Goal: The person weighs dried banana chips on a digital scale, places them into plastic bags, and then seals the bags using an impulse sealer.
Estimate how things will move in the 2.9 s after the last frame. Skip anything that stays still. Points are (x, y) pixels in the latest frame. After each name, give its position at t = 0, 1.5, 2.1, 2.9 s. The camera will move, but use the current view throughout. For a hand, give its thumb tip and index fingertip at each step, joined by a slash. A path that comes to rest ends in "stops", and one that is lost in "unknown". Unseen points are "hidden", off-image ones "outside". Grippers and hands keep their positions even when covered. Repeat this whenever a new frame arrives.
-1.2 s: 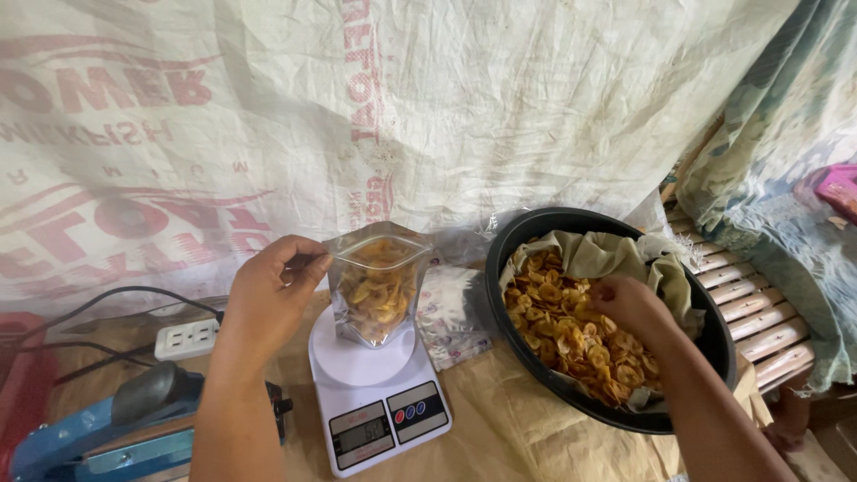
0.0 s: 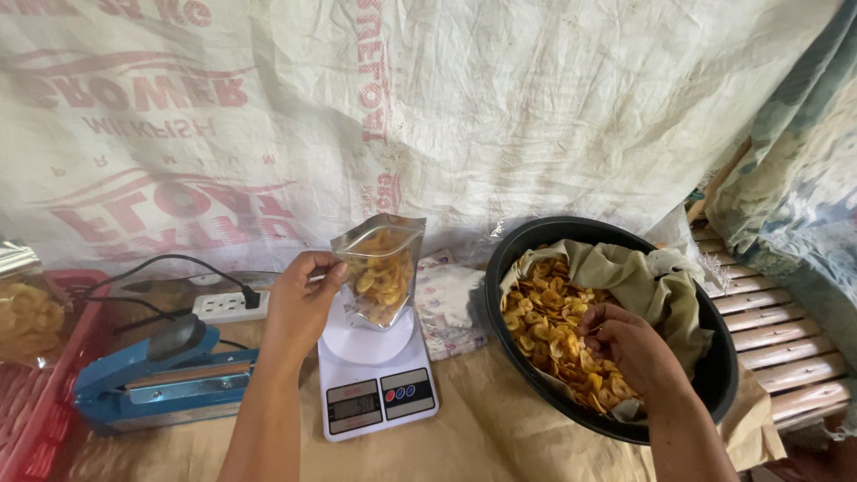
clear zip pouch of banana chips: (379, 272) (355, 274) (367, 280) (362, 271)
left hand: (343, 268)/(341, 263) (322, 291)/(321, 283) (334, 293)/(332, 285) (331, 293)/(327, 283)
right hand: (601, 335)/(588, 324) (590, 366)/(622, 330) (576, 334)/(571, 313) (585, 325)/(579, 316)

